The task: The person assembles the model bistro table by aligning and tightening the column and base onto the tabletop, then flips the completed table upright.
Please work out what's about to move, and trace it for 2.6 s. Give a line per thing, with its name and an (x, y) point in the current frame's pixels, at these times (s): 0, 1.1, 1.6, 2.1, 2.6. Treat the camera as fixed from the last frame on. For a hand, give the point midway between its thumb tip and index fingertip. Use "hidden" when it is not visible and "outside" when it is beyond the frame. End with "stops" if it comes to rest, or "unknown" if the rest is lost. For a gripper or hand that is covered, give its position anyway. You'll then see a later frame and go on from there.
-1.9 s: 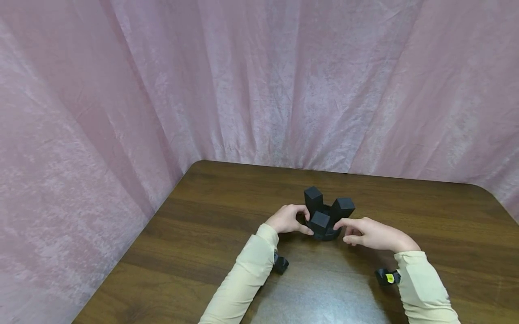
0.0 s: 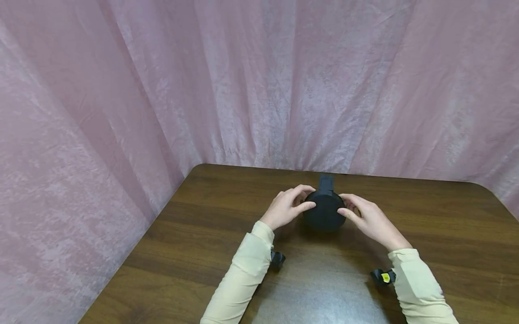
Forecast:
black round three-legged model table: (324, 207) (323, 224) stops

